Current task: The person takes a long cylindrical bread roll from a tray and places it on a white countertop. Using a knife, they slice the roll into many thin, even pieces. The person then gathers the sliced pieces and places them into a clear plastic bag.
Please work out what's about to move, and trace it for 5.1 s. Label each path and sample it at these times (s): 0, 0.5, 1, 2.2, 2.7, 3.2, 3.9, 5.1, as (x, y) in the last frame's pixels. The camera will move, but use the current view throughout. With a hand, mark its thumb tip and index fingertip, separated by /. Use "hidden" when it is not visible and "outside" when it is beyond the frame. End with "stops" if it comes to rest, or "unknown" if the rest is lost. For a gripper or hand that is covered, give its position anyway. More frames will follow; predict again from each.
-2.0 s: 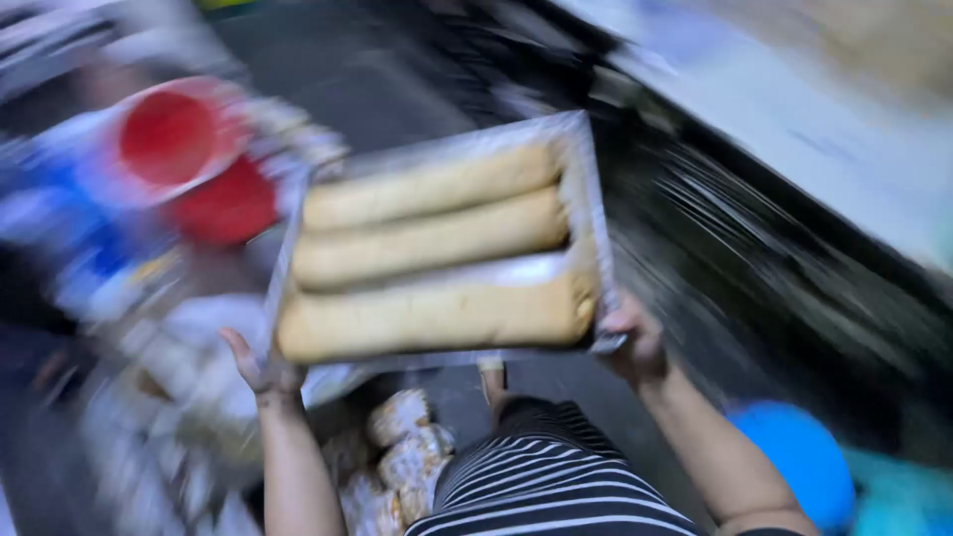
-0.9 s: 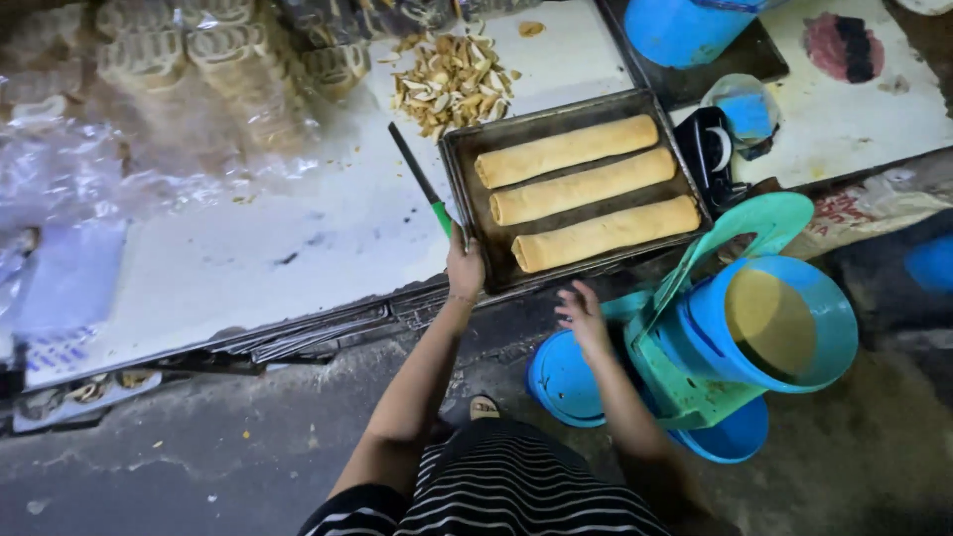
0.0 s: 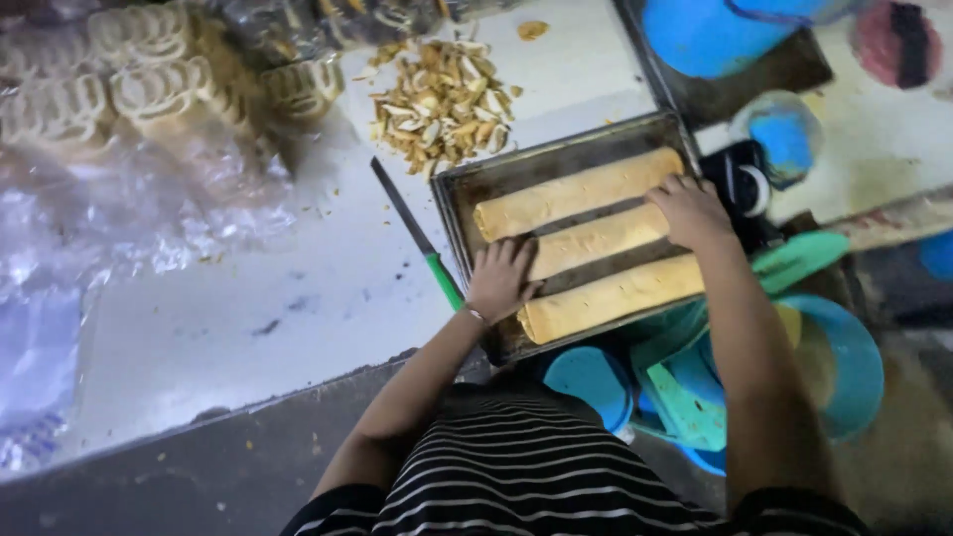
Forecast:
long golden bread roll: (596, 238) (370, 319) (309, 328) hidden hidden hidden hidden hidden
long golden bread roll: (578, 194) (578, 194) (597, 177) (317, 322) (288, 334) (249, 361) (249, 361) hidden
long golden bread roll: (614, 298) (614, 298) (614, 298) (614, 298) (618, 290) (427, 256) (276, 329) (277, 332)
long knife with green handle: (420, 238) (420, 238) (420, 238) (420, 238) (420, 238) (420, 238) (420, 238) (409, 337)
left hand: (539, 286)/(532, 244) (297, 366)/(294, 315) (249, 372)/(230, 333) (158, 334)/(170, 324) (410, 300)/(399, 277) (300, 357)/(265, 331) (131, 315)/(152, 317) (383, 274)/(384, 257)
right hand: (669, 236)/(650, 200) (464, 327)/(430, 284) (483, 226)/(461, 174) (391, 284)/(401, 278) (549, 332)/(523, 292) unknown

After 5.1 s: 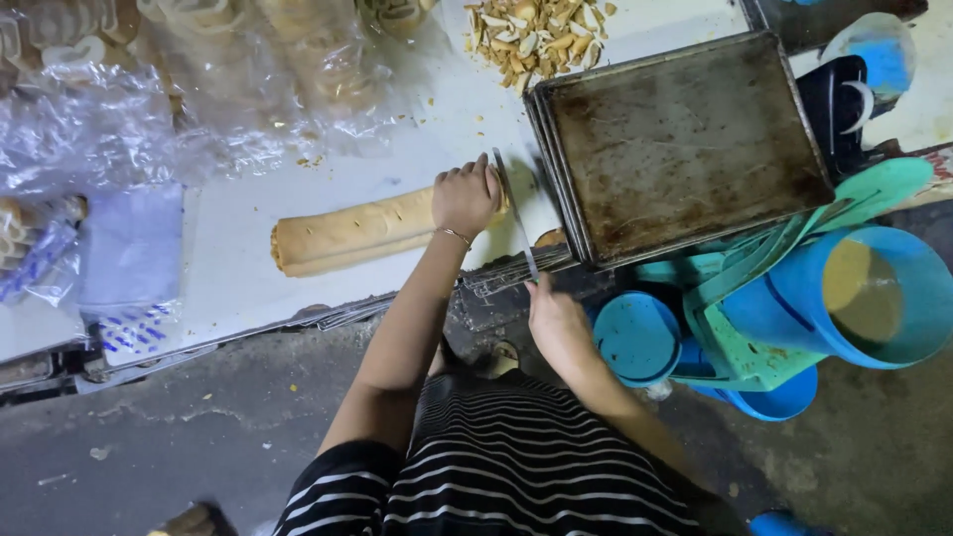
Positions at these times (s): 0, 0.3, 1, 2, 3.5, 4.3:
long knife with green handle: (520, 231) (518, 237) (503, 194) (524, 246) (510, 238) (638, 174)
right hand: (525, 291)/(541, 290) (521, 296)/(537, 301) (510, 250)/(522, 253) (535, 282)/(537, 278) (512, 273)/(514, 276) (614, 213)/(627, 219)

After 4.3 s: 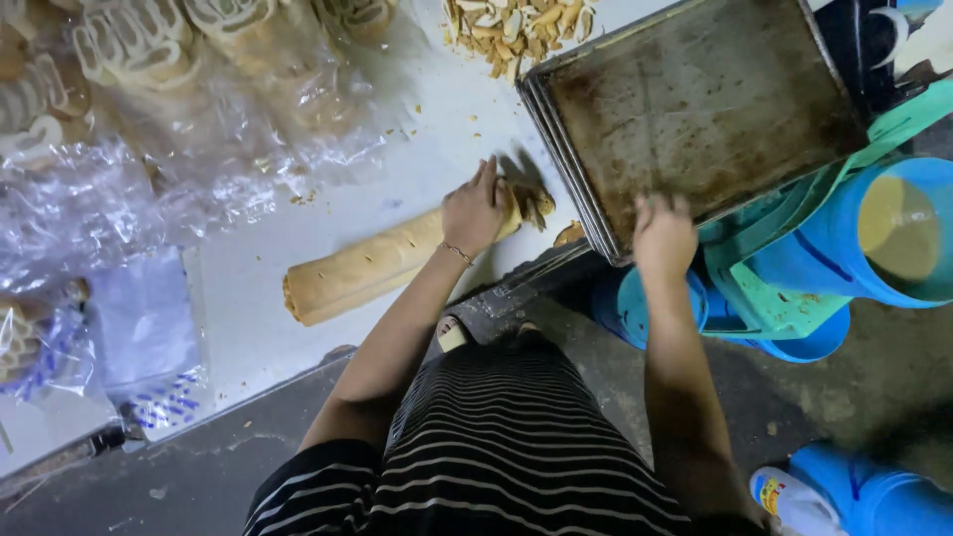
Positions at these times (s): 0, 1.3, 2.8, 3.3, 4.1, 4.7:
long knife with green handle: (654, 156) (663, 111) (511, 229) (527, 259) (528, 266) (491, 222)
left hand: (505, 185)/(497, 156) (499, 189)/(492, 170) (490, 186)/(482, 186) (488, 186)/(479, 179) stops
right hand: (633, 202)/(647, 205) (495, 70)/(485, 54) (542, 300)/(541, 256) (552, 305)/(557, 286) (556, 302)/(562, 299) (520, 267)/(523, 257)

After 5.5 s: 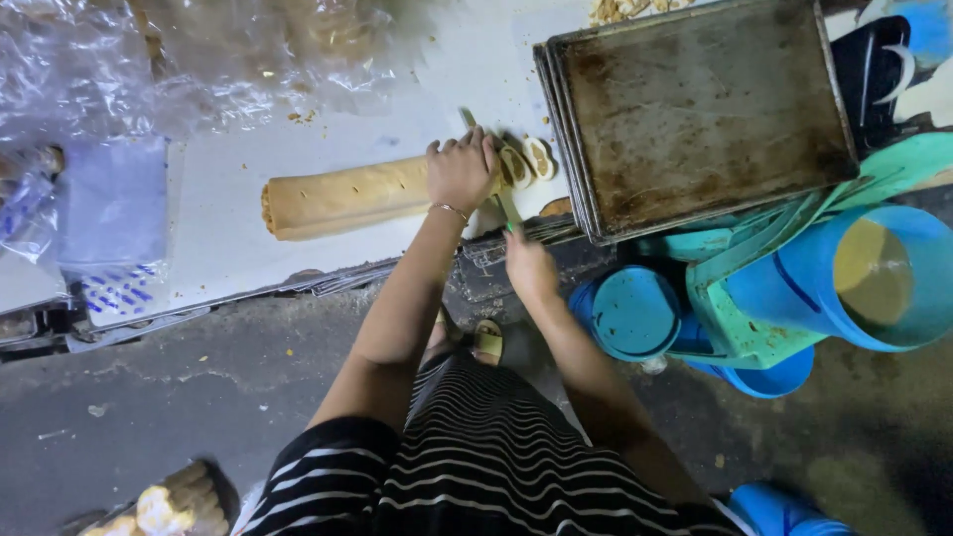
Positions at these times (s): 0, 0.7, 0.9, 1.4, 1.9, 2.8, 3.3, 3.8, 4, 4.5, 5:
long knife with green handle: (496, 185) (516, 206) (508, 218) (489, 190) (487, 192) (501, 230) (494, 216) (493, 217) (476, 192) (493, 246) (511, 279)
left hand: (488, 143)/(479, 132) (477, 145)/(471, 154) (476, 147)/(469, 148) (491, 148)/(465, 133) (497, 151)/(464, 136) (496, 149)/(463, 140) (467, 147)/(459, 143) (474, 151)/(454, 137) (490, 155)/(453, 133) stops
right hand: (505, 244)/(512, 241) (526, 281)/(532, 268) (516, 280)/(521, 269) (504, 241)/(509, 241) (500, 247)/(503, 239) (512, 292)/(518, 280) (511, 285)/(521, 274) (514, 263)/(519, 266) (493, 241)/(498, 237) (512, 299)/(516, 288) (533, 349)/(538, 326)

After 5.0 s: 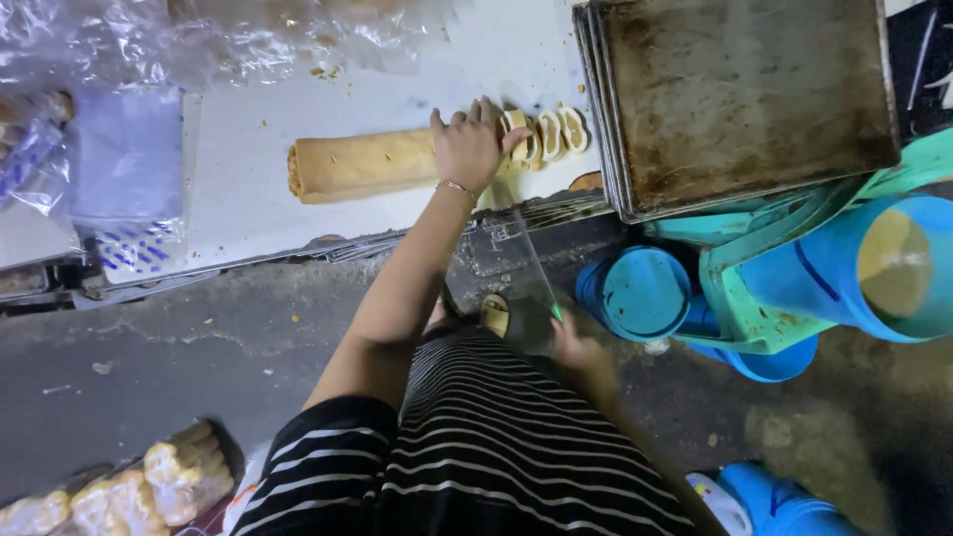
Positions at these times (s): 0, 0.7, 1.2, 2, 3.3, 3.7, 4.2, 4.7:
long knife with green handle: (533, 256) (497, 157) (514, 218) (517, 240) (501, 224) (500, 223) (520, 259) (468, 153)
left hand: (528, 132)/(483, 98) (486, 124)/(471, 109) (506, 131)/(471, 109) (508, 127)/(472, 108) (495, 135)/(459, 111) (494, 133)/(460, 111) (489, 129)/(458, 112) (463, 129)/(450, 110)
right hand: (552, 327)/(558, 305) (508, 209)/(515, 213) (527, 272)/(530, 265) (533, 298)/(540, 286) (512, 271)/(517, 268) (513, 279)/(519, 271) (542, 326)/(551, 316) (484, 220)/(491, 219)

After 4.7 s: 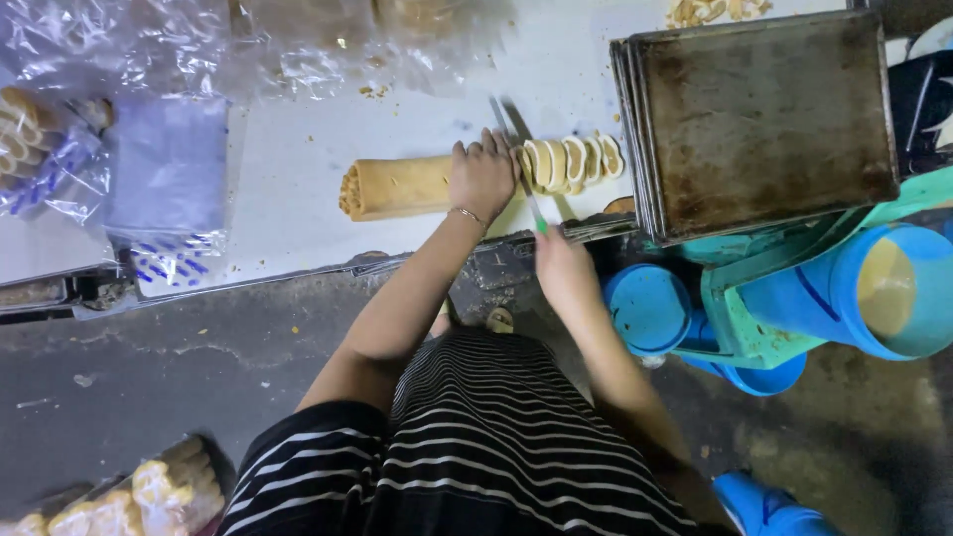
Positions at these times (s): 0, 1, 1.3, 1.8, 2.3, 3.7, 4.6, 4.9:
long knife with green handle: (523, 179) (536, 249) (515, 190) (535, 234) (529, 233) (544, 249) (505, 213) (489, 187)
left hand: (514, 155)/(498, 135) (536, 160)/(498, 135) (545, 162)/(494, 141) (502, 152)/(486, 137) (507, 152)/(486, 133) (495, 149)/(479, 133) (507, 155)/(473, 130) (506, 156)/(473, 132)
right hand: (536, 243)/(539, 241) (549, 298)/(551, 289) (528, 255)/(534, 246) (548, 298)/(554, 289) (544, 283)/(549, 281) (558, 333)/(566, 323) (515, 259)/(523, 259) (503, 246)/(509, 242)

